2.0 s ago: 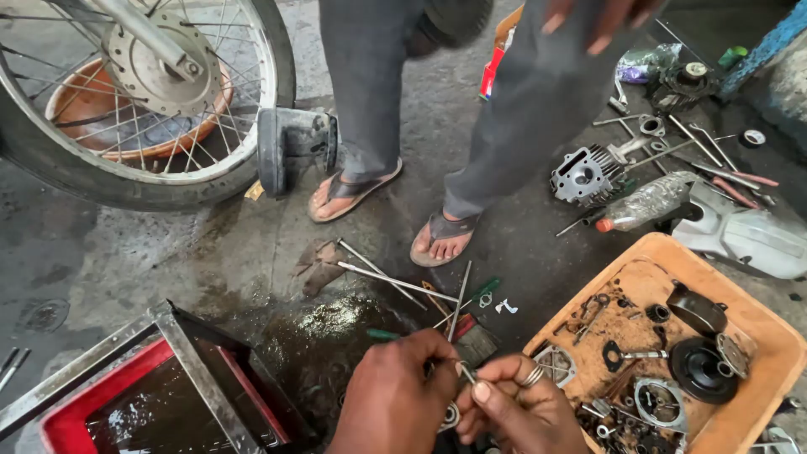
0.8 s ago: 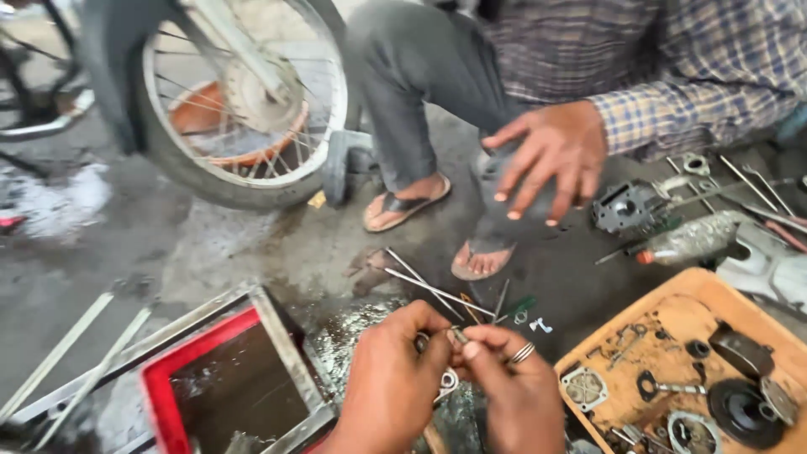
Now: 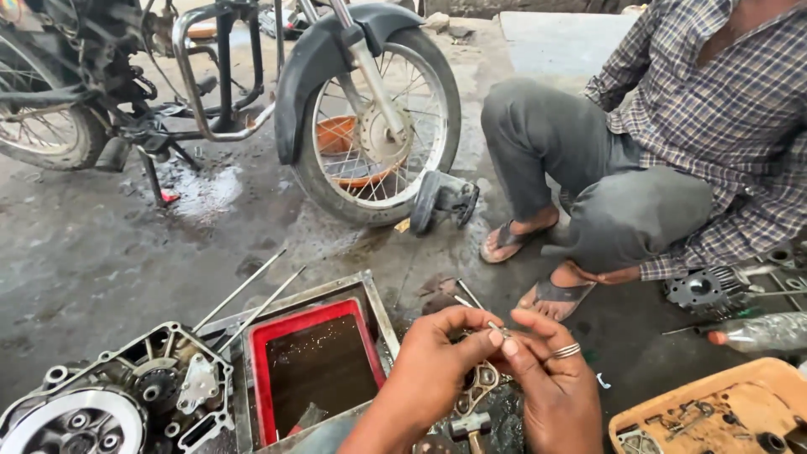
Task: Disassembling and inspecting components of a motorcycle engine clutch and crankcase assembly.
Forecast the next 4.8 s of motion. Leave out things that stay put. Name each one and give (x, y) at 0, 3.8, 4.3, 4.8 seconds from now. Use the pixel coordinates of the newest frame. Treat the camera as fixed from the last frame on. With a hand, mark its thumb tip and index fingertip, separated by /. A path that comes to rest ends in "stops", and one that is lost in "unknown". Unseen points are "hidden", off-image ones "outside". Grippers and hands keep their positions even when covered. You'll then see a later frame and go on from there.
right hand: (516, 345)/(512, 326) (746, 409)/(751, 412) (717, 401)/(717, 396) (626, 394)/(628, 393)

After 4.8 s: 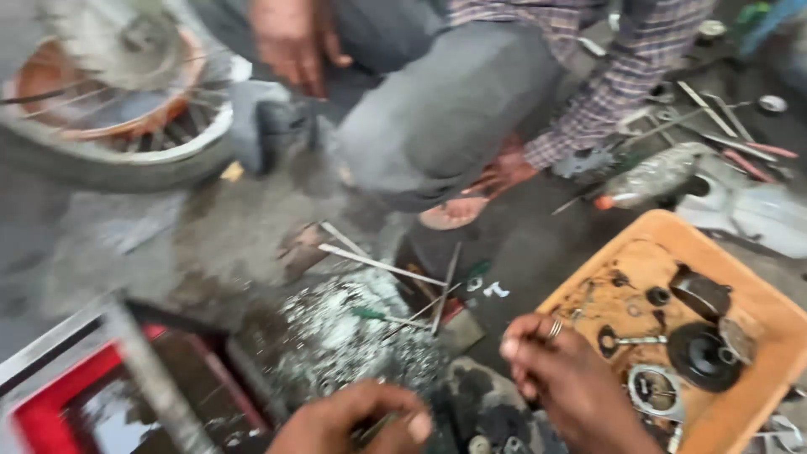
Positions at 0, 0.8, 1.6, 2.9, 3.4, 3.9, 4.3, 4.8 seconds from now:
square clutch lifter plate with bearing: hidden outside hidden (220, 431) (214, 401) (237, 379) (293, 372) (294, 353)
left hand: (418, 427)/(412, 420) outside outside (190, 387)/(215, 376) (180, 370)/(200, 350) (212, 362)/(229, 337) (267, 373)/(277, 340) (262, 355)/(268, 327)
right hand: (509, 346)/(512, 342) outside outside/(313, 445) (286, 415)/(287, 402) (235, 438)/(244, 428) (256, 407)/(273, 388) (449, 335)/(443, 333) (560, 310)/(569, 298)

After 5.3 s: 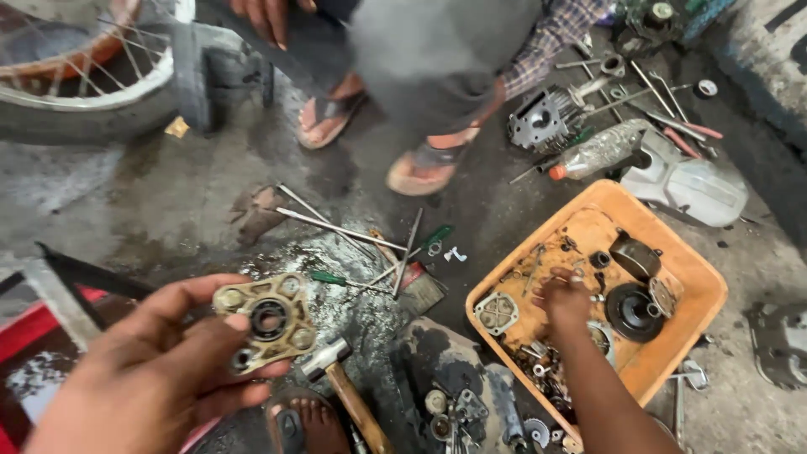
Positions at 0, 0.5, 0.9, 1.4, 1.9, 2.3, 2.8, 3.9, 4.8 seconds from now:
square clutch lifter plate with bearing: (266, 320) (233, 346) (202, 338) (193, 314) (205, 325) (248, 311) (231, 316) hidden hidden
small steel bolt: hidden (364, 330) (212, 350) hidden hidden hidden hidden hidden hidden
left hand: (233, 321)/(232, 302) (215, 352)/(209, 309) (171, 340)/(183, 321) (164, 313)/(179, 307) (172, 306)/(184, 305) (214, 308)/(210, 288) (204, 304)/(211, 283) unknown
right hand: (547, 283)/(552, 273) (371, 342)/(370, 319) (215, 374)/(215, 343) (151, 393)/(115, 378) (445, 285)/(447, 280) (496, 288)/(496, 282) (493, 276)/(502, 276) outside unknown

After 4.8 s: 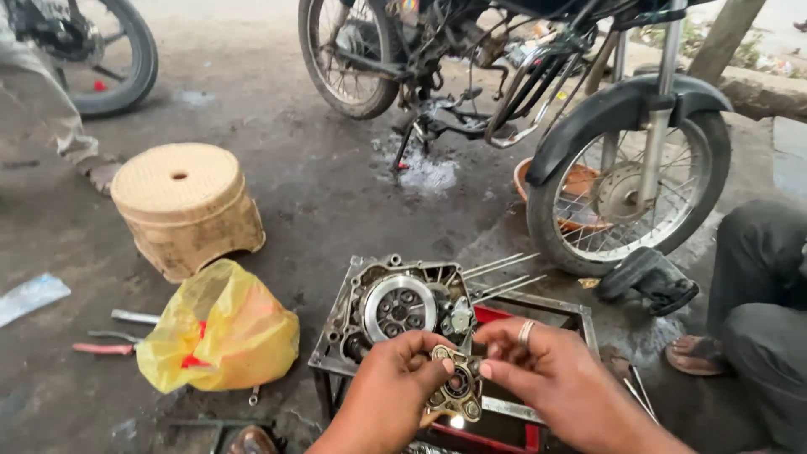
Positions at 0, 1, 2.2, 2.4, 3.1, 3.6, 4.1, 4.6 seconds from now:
square clutch lifter plate with bearing: (454, 382) (434, 376) (419, 317) (415, 316) (414, 311) (407, 309) stops
left hand: (449, 366)/(452, 358) (431, 368)/(430, 349) (405, 341)/(412, 330) (401, 339)/(409, 330) (406, 338)/(418, 337) (401, 334)/(416, 338) (398, 332)/(413, 336) (394, 332)/(411, 339)
right hand: (487, 371)/(476, 352) (454, 360)/(448, 356) (430, 305)/(425, 294) (429, 304)/(423, 293) (418, 299)/(416, 288) (408, 299)/(414, 287) (400, 291)/(418, 293) (395, 291)/(411, 290)

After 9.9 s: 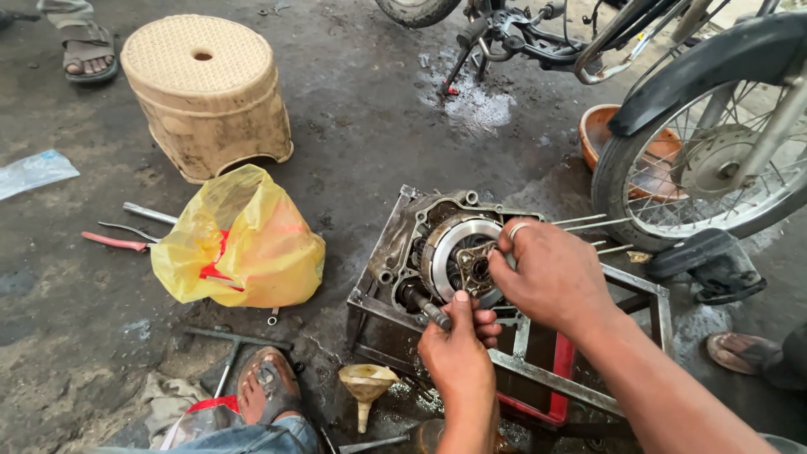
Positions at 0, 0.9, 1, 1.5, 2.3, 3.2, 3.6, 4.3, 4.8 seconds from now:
left hand: (458, 294)/(475, 303) (461, 295)/(476, 302) (461, 295)/(477, 303) (468, 304)/(481, 304) (474, 310)/(485, 305) (456, 317)/(467, 310) (381, 263)/(378, 257) (440, 277)/(420, 241) (440, 277)/(423, 246)
right hand: (491, 248)/(513, 255) (491, 247)/(513, 260) (492, 248)/(512, 258) (479, 307)/(484, 284) (470, 295)/(489, 301) (466, 292)/(496, 300) (460, 296)/(490, 301) (462, 293)/(492, 309) (458, 294)/(491, 310)

